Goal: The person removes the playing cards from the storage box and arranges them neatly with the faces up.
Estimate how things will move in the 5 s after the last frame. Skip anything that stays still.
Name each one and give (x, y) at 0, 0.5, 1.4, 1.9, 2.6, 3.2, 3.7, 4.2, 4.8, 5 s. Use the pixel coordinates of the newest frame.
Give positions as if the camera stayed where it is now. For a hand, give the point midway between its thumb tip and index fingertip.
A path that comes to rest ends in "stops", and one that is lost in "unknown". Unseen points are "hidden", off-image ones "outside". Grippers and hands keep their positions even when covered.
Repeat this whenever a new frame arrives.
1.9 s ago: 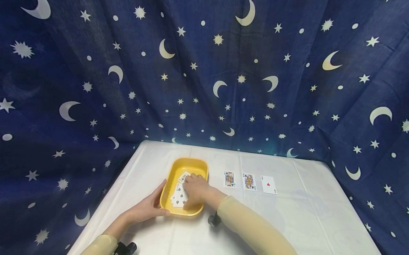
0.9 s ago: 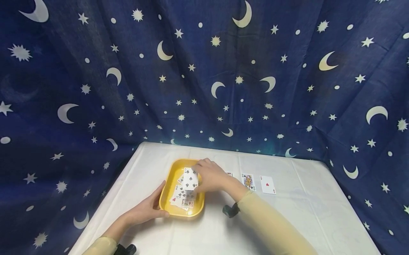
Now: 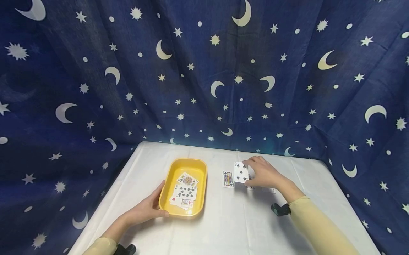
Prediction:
seven of spades card: (241, 172) (270, 178) (285, 187) stops
right hand: (246, 173) (275, 178) (290, 191) (291, 189) (293, 188) (290, 180) (261, 169) (214, 174) (192, 189) (187, 196)

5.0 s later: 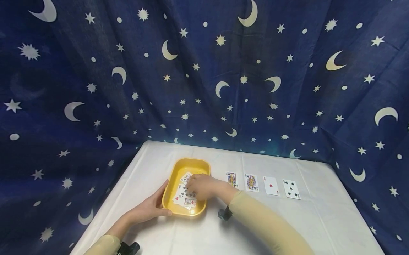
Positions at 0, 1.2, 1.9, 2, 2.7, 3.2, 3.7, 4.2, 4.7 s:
ten of spades card: (187, 192) (185, 194) (185, 194) (185, 194) (191, 183) (214, 174) (249, 171) (282, 178) (304, 183)
right hand: (190, 196) (189, 197) (188, 196) (188, 196) (194, 185) (217, 176) (252, 173) (286, 179) (308, 186)

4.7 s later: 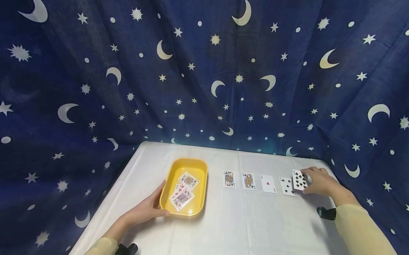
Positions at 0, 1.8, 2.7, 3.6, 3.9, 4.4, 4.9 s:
ten of spades card: (300, 180) hidden (307, 190) stops

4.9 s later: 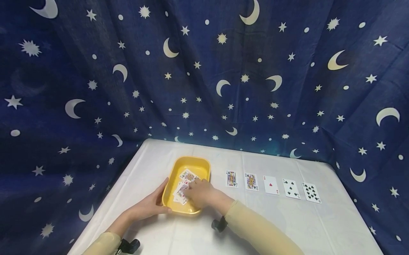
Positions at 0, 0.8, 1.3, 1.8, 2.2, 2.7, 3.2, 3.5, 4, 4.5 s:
jack of diamonds card: (183, 193) (186, 192) (187, 191) (187, 190) (187, 190) (187, 187) (199, 173) (217, 169) (233, 186) (233, 202)
right hand: (188, 199) (187, 198) (188, 190) (188, 191) (189, 192) (188, 190) (201, 176) (220, 171) (236, 187) (237, 203)

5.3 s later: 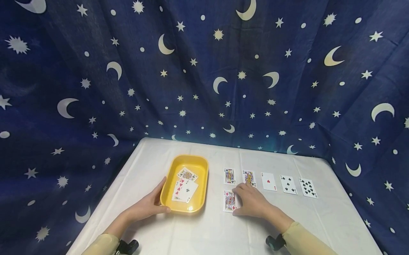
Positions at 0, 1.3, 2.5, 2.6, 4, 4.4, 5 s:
right hand: (234, 203) (234, 202) (193, 194) (192, 196) stops

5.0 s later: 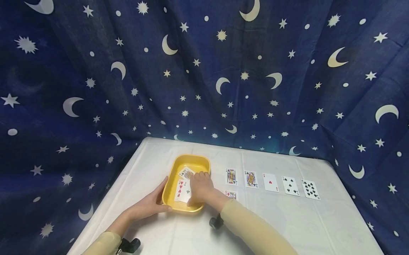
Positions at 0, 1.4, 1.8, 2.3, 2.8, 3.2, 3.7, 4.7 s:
ace of clubs card: (189, 191) (198, 177) (217, 173) (239, 180) (248, 194) (252, 200) (255, 204) (255, 204)
right hand: (191, 194) (200, 180) (220, 175) (243, 181) (253, 195) (258, 203) (259, 207) (260, 207)

